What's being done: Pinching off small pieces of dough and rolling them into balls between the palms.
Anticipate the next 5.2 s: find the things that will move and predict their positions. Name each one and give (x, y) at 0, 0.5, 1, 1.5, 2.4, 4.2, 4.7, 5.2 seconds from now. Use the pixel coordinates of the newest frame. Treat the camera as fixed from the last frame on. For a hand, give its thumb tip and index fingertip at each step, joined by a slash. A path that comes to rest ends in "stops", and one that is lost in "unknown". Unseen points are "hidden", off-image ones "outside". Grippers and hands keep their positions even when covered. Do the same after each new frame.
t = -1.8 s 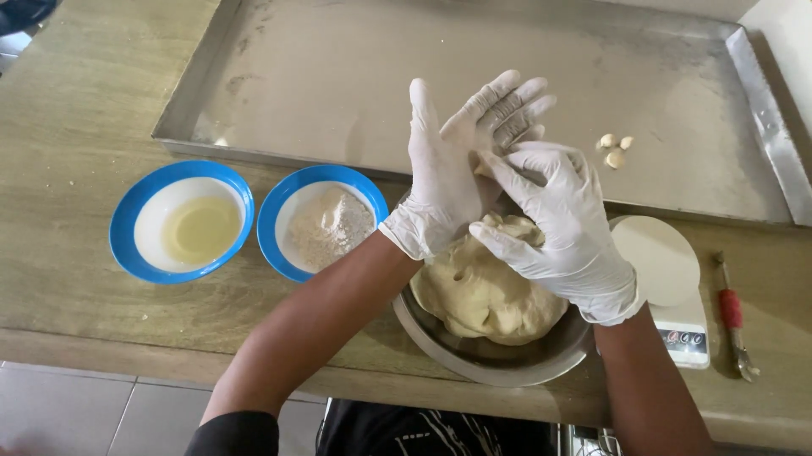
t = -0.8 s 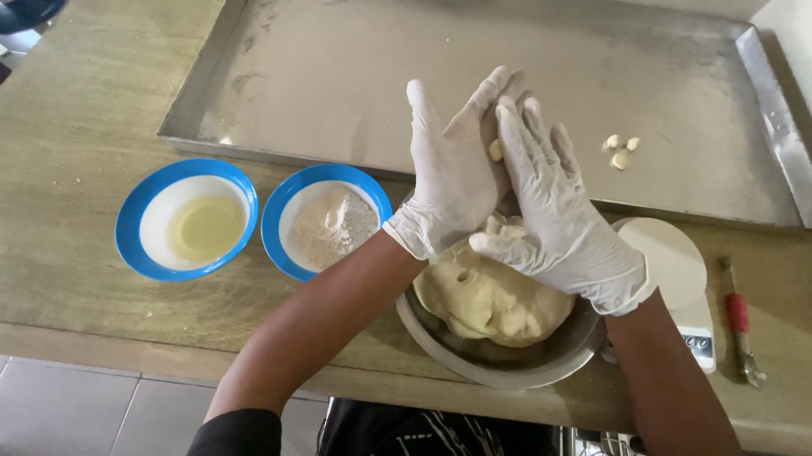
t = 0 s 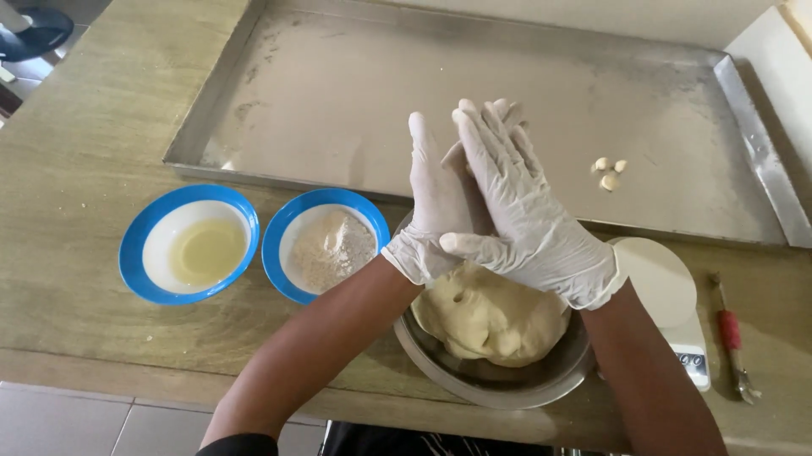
left hand: (413, 115)/(510, 96) (397, 115)/(480, 96) (423, 121)/(502, 108) (399, 118)/(483, 102) (393, 135)/(473, 93) (423, 126)/(442, 86) (446, 150)/(453, 98) (423, 124)/(442, 88)
right hand: (438, 245)/(460, 119) (461, 267)/(477, 151) (447, 289)/(454, 150) (463, 258)/(475, 148) (424, 243)/(444, 112) (577, 247)/(478, 164) (529, 165)/(482, 131) (541, 179)/(475, 152)

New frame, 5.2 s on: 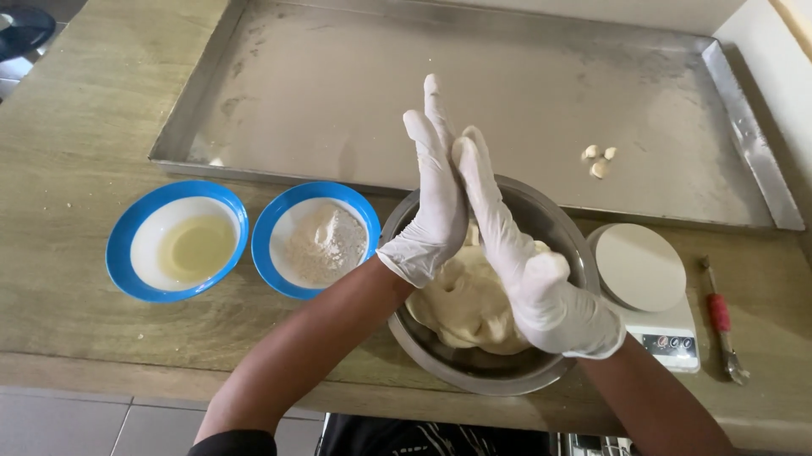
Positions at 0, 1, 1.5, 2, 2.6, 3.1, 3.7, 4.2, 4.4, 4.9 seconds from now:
small piece of dough: hidden hidden (480, 176) (469, 188) (456, 202) (461, 187) (451, 187) hidden hidden hidden
left hand: (410, 117)/(429, 80) (401, 116)/(420, 76) (432, 132)/(452, 85) (380, 107)/(433, 93) (368, 108)/(440, 90) (373, 108)/(439, 91) (380, 105)/(442, 87) (426, 132)/(436, 65) (450, 156)/(456, 74) (497, 178)/(495, 79)
right hand: (530, 170)/(462, 144) (503, 205)/(466, 160) (582, 150)/(488, 122) (463, 284)/(439, 160) (459, 318)/(463, 187) (438, 280)/(464, 159) (427, 290)/(457, 158) (523, 218)/(468, 162) (596, 167)/(493, 135) (631, 172)/(461, 133)

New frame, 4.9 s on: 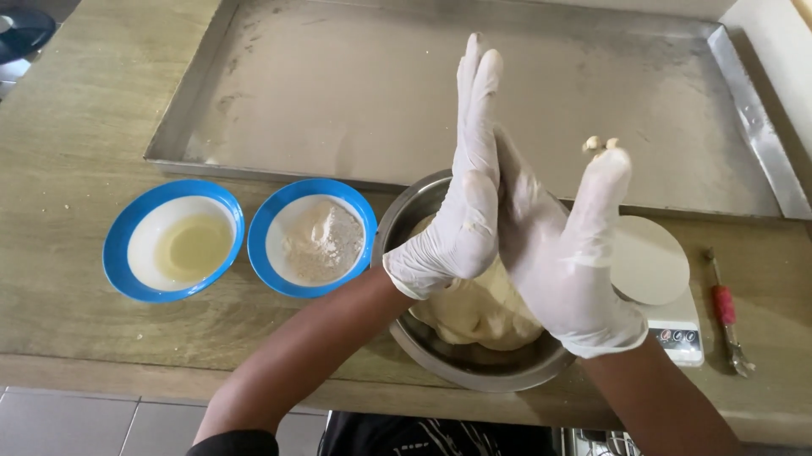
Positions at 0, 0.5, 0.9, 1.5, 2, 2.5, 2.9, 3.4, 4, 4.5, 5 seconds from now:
small piece of dough: hidden hidden hidden hidden hidden (511, 185) (515, 189) (521, 194) (491, 198) (478, 182) (452, 167)
left hand: (487, 171)/(482, 69) (481, 172)/(483, 61) (495, 175)/(488, 79) (462, 143)/(460, 61) (476, 160)/(472, 79) (487, 156)/(482, 77) (503, 175)/(499, 81) (503, 184)/(502, 82) (423, 108)/(489, 99) (399, 109)/(509, 94) (369, 98)/(472, 74)
right hand: (621, 163)/(447, 126) (581, 115)/(467, 69) (632, 130)/(476, 86) (590, 144)/(456, 99) (596, 146)/(515, 67) (641, 89)/(518, 88) (600, 180)/(505, 83) (657, 68)/(531, 53) (538, 124)/(556, 45) (512, 134)/(499, 96) (527, 184)/(518, 184)

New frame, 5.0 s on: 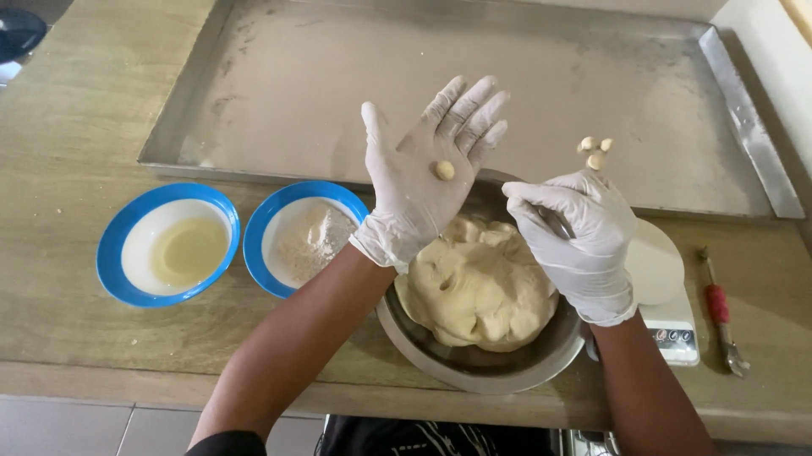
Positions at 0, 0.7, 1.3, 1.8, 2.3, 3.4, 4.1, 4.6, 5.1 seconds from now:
small piece of dough: (444, 170) (450, 175) (456, 184) (459, 186) (456, 187) (454, 188) stops
left hand: (360, 100)/(464, 76) (365, 104)/(475, 86) (374, 104)/(479, 90) (371, 105)/(486, 88) (371, 106)/(490, 87) (373, 106)/(493, 87) (372, 108)/(480, 89) stops
right hand: (520, 186)/(510, 187) (481, 215)/(494, 171) (451, 259)/(462, 175) (464, 242)/(468, 175) (466, 238)/(459, 178) (453, 259)/(459, 171) (449, 249)/(459, 175) (453, 247)/(457, 166) (440, 257)/(443, 185)

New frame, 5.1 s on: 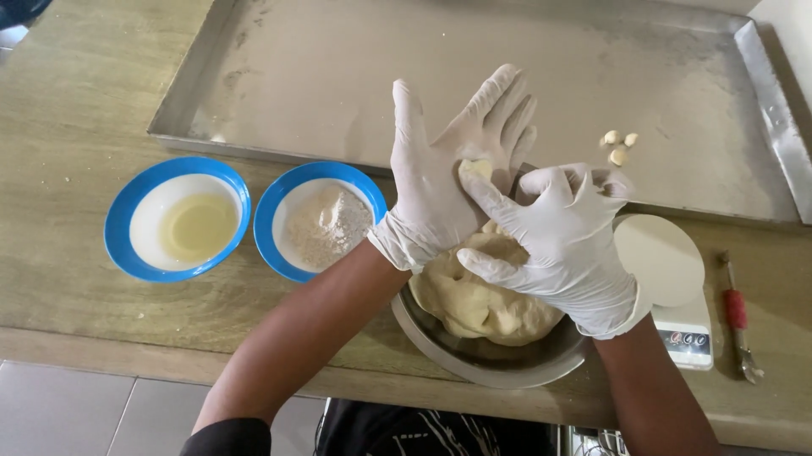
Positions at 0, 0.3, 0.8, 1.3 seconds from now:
right hand: (459, 248)/(468, 173) (456, 263)/(471, 172) (476, 249)/(490, 179) (468, 253)/(489, 158)

